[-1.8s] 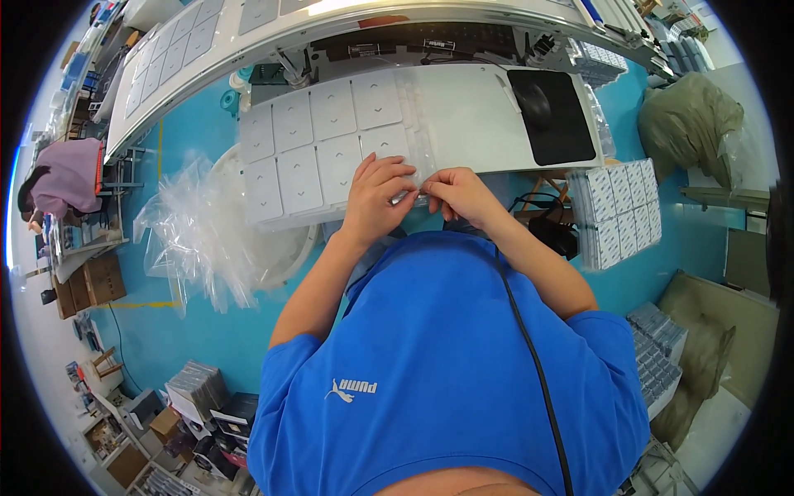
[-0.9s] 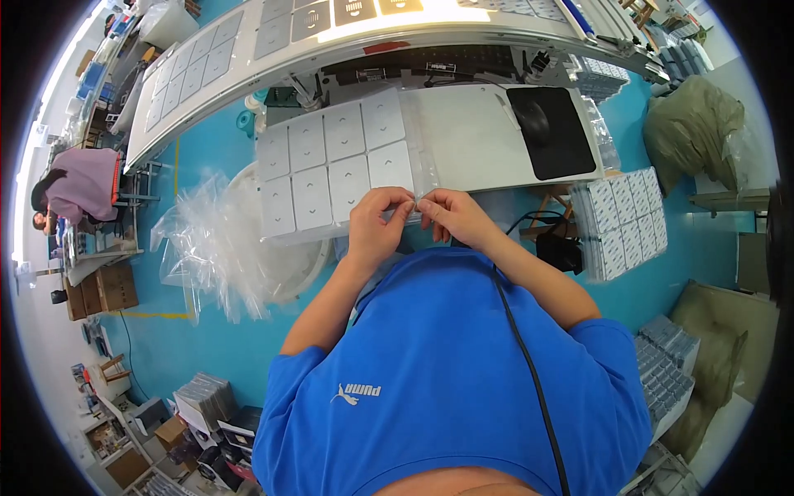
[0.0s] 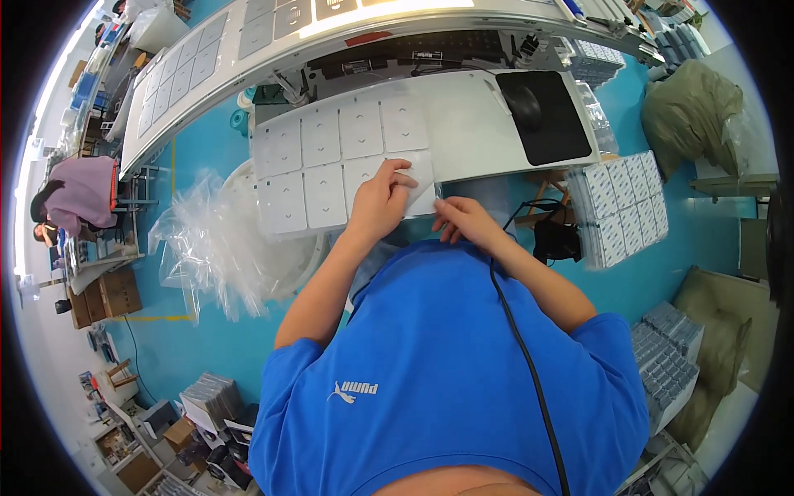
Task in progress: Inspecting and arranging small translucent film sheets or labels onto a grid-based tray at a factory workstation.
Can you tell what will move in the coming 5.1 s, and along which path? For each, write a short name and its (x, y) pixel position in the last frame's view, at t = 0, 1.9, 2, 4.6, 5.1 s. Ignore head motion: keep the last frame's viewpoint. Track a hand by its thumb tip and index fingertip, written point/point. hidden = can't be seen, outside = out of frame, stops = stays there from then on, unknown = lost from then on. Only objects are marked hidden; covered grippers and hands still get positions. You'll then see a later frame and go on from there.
gray eight-panel sheet: (342, 161) (352, 162) (353, 160) (394, 157) (395, 162)
clear plastic sleeve: (347, 160) (331, 164) (332, 162) (206, 248) hidden
left hand: (412, 183)/(409, 170) (330, 121)/(320, 134) (329, 121)/(320, 134) (209, 246)/(200, 238) (351, 240)/(367, 251)
right hand: (440, 202)/(440, 217) (424, 132)/(452, 111) (424, 126)/(450, 110) (454, 103)/(464, 110) (466, 112)/(474, 122)

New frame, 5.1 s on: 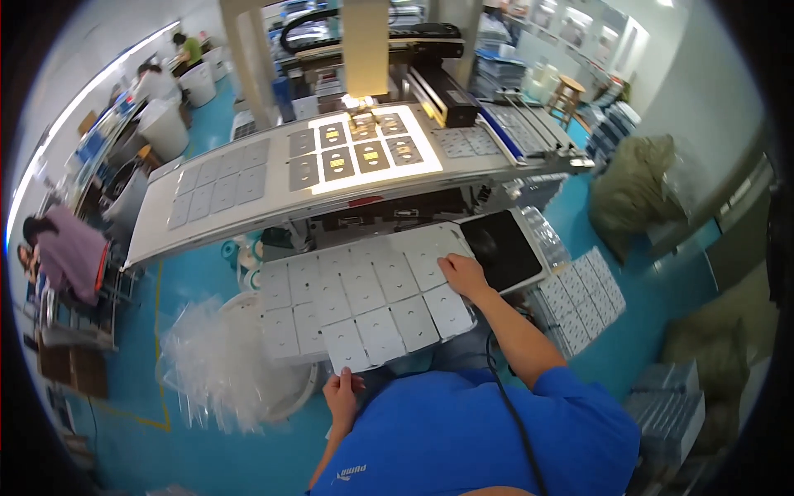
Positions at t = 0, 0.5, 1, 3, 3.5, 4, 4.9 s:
gray eight-panel sheet: (387, 305) (366, 300) stops
left hand: (350, 370)/(363, 380) (312, 340)/(301, 332) (327, 340)/(315, 331) stops
right hand: (444, 260)/(450, 267) (434, 280)/(444, 286) (438, 274)/(450, 283) stops

